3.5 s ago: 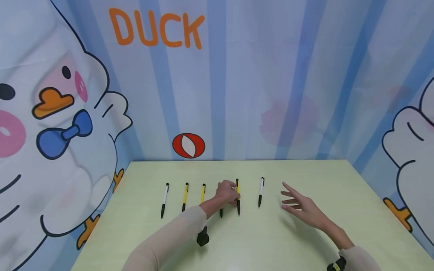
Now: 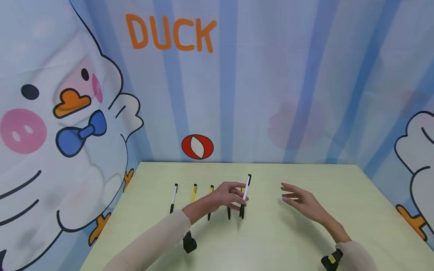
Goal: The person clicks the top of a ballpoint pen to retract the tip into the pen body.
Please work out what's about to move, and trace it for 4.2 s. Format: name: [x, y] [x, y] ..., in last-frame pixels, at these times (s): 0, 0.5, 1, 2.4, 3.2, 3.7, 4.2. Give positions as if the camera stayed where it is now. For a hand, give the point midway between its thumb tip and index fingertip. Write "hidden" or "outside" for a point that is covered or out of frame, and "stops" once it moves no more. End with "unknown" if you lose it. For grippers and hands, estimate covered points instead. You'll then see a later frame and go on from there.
white ballpoint pen with black grip: [245, 195] [245, 197] [244, 201] [244, 202] [233, 201] [241, 201] [255, 195]
left hand: [244, 189] [243, 189] [242, 190] [242, 192] [232, 193] [239, 193] [253, 188]
right hand: [276, 187] [244, 185] [243, 189] [242, 191] [261, 191] [281, 192] [295, 193]

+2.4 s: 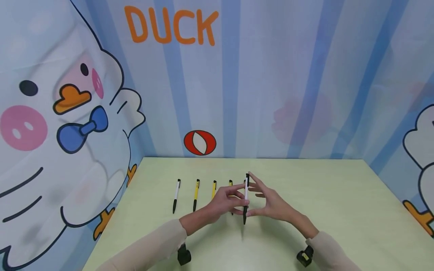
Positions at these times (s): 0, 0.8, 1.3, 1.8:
white ballpoint pen with black grip: [246, 199] [236, 198] [244, 197] [258, 191]
left hand: [245, 188] [235, 189] [242, 189] [256, 184]
right hand: [245, 188] [264, 187] [284, 188] [299, 190]

